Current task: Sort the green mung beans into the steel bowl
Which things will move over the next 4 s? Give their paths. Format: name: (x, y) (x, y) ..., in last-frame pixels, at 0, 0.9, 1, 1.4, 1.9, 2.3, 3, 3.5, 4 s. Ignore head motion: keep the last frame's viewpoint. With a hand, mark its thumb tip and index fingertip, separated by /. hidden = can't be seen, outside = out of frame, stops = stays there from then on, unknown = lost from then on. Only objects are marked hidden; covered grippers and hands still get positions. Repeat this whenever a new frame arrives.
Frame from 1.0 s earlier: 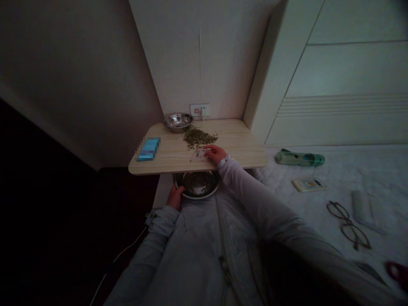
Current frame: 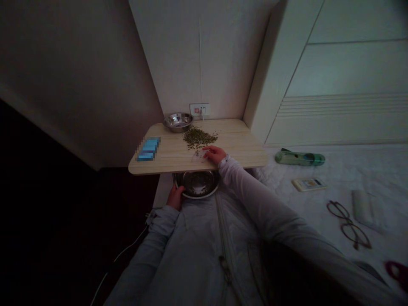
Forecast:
clear plastic scraper: (198, 156) (196, 158) (196, 156) (200, 148) (216, 149) (224, 146) (224, 149) stops
right hand: (206, 154)/(202, 150) (203, 157)/(202, 154) (203, 155)/(203, 153) (205, 145)/(207, 147) (224, 146)/(223, 143) (234, 146)/(233, 144) (235, 148)/(233, 149) stops

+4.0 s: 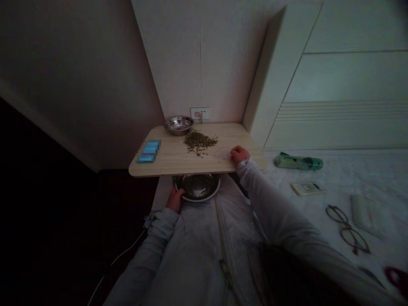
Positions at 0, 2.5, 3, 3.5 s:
clear plastic scraper: (222, 153) (210, 152) (211, 155) (208, 159)
right hand: (233, 152)/(231, 154) (218, 151)/(217, 152) (220, 151)/(218, 153) (217, 157)/(216, 158)

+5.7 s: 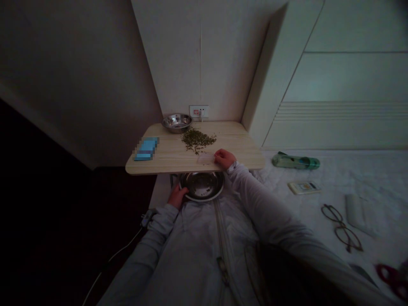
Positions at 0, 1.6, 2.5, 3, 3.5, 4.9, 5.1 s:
clear plastic scraper: (206, 158) (211, 150) (212, 153) (211, 154) (211, 155) (214, 159) (213, 160)
right hand: (215, 157)/(214, 157) (221, 150)/(218, 148) (221, 151)/(220, 152) (221, 151)/(220, 153) (220, 154)/(220, 156) (224, 157)/(223, 159) (223, 158)/(222, 160)

